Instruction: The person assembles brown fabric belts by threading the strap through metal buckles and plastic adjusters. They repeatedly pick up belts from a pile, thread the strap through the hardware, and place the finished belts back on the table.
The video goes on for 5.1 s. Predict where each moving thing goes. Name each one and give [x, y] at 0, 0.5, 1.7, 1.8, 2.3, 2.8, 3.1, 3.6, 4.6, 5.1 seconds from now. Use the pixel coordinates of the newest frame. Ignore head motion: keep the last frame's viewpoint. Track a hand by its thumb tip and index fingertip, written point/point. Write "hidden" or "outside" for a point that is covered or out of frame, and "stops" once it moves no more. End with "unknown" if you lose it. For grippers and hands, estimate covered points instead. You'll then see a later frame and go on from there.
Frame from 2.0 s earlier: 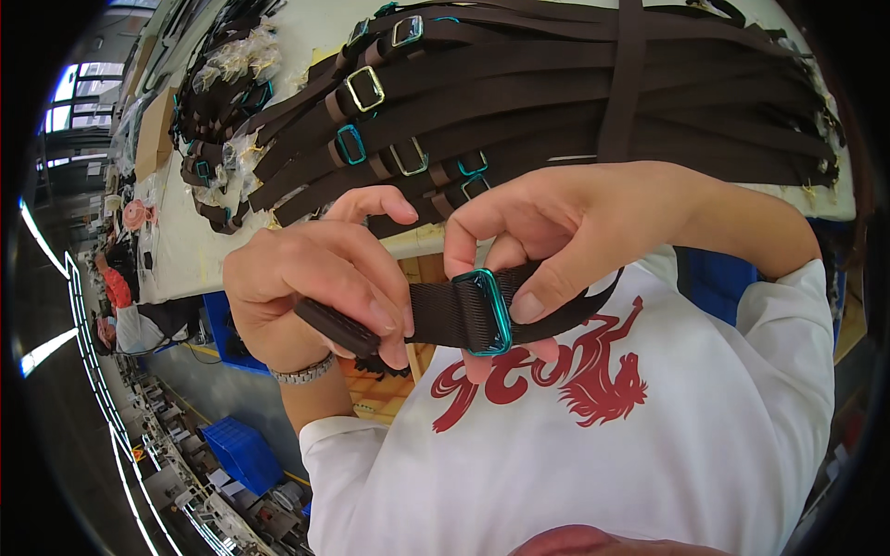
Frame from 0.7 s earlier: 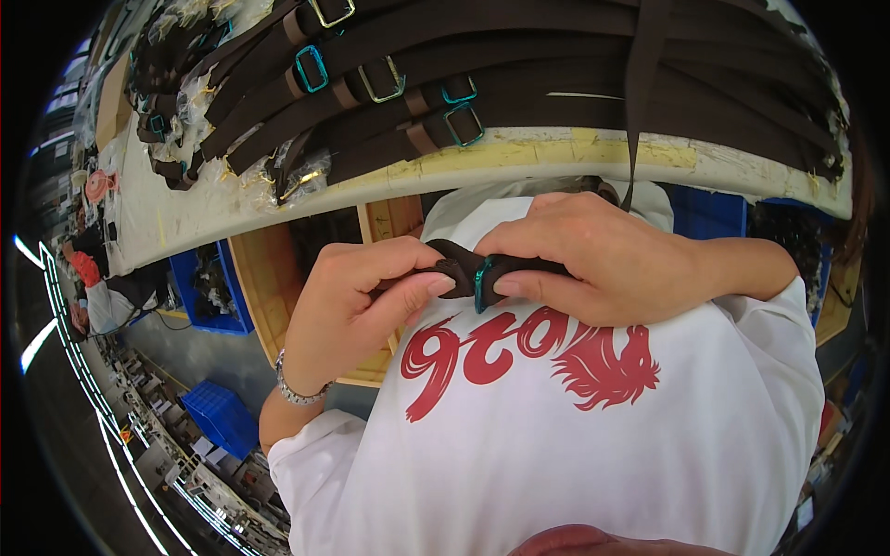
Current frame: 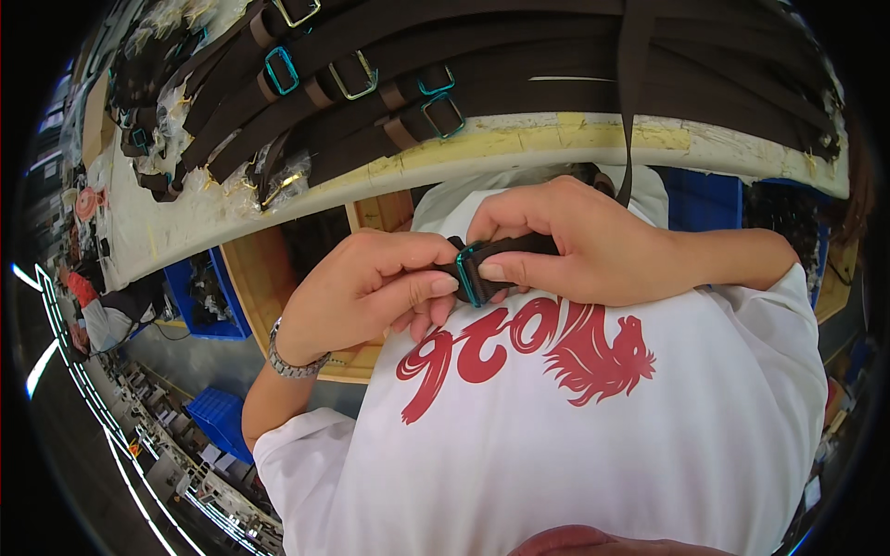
brown fabric belt with teal buckle: [480, 268] [492, 258] [538, 289] [534, 292] [542, 269] [565, 268] [576, 292] [487, 264] [311, 311] [418, 101]
left hand: [450, 286]/[460, 292] [449, 267]/[465, 273] [483, 292]/[493, 284] [480, 295]/[493, 285] [485, 271]/[504, 229] [543, 280]/[543, 252] [565, 286]/[566, 255] [458, 276]/[456, 253] [199, 455]/[205, 425] [378, 127]/[388, 105]
right hand: [499, 278]/[479, 253] [495, 296]/[464, 238] [537, 335]/[495, 279] [534, 336]/[494, 285] [537, 309]/[503, 240] [599, 286]/[559, 249] [598, 294]/[559, 260] [529, 316]/[460, 262] [456, 95]/[375, 74] [480, 19]/outside

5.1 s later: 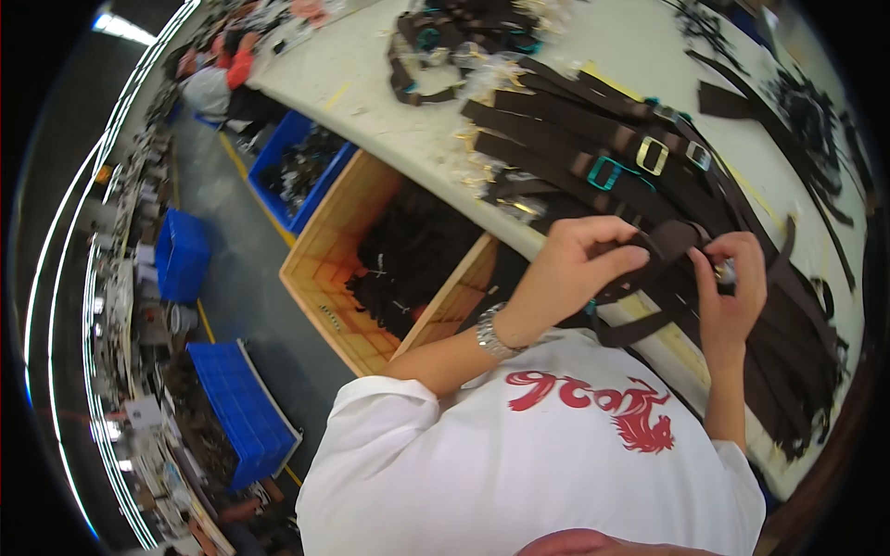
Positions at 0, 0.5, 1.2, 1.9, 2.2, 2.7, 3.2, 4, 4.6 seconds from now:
brown fabric belt with teal buckle: [654, 264] [648, 288] [640, 318] [626, 322] [631, 320] [640, 317] [624, 324] [595, 308] [577, 312]
left hand: [640, 259]/[644, 252] [628, 290]/[629, 288] [632, 277]/[636, 282] [613, 304]/[615, 295] [621, 301]/[619, 297] [633, 306]/[628, 311] [608, 304]/[610, 297] [558, 311]/[575, 292] [527, 271]/[531, 314]
right hand: [699, 258]/[710, 247] [702, 228]/[655, 213] [663, 270]/[638, 267] [635, 277]/[631, 281] [661, 261]/[641, 273] [679, 265]/[638, 297] [662, 266]/[622, 299] [597, 314]/[573, 358] [572, 337]/[603, 302]

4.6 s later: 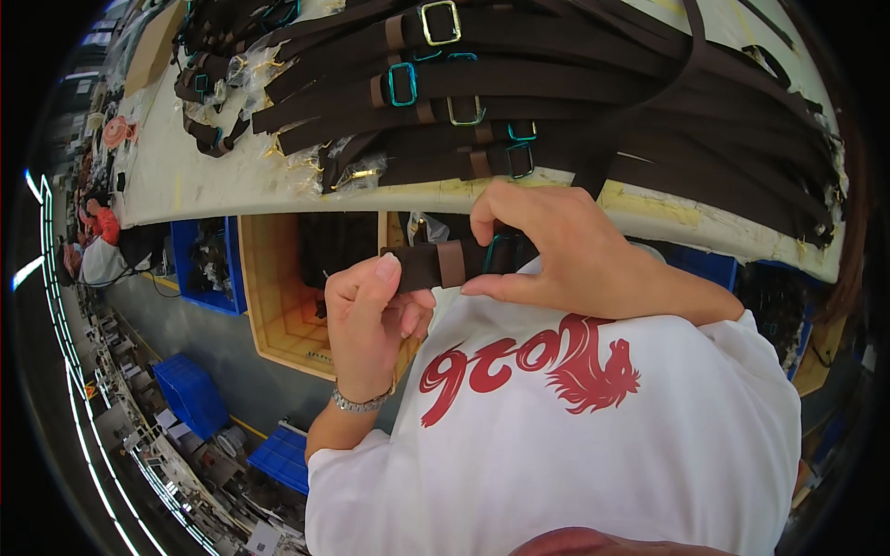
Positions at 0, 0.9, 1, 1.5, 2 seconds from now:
brown fabric belt with teal buckle: [466, 261] [481, 307] [489, 309] [509, 318] [529, 284]
left hand: [380, 260]/[421, 295] [458, 277]/[452, 295] [467, 281]/[451, 305] [383, 271]/[375, 285] [494, 316]/[487, 296]
right hand: [480, 291]/[489, 231] [512, 312]/[518, 298] [518, 307]/[522, 292] [558, 343]/[571, 319] [536, 313]/[521, 284]

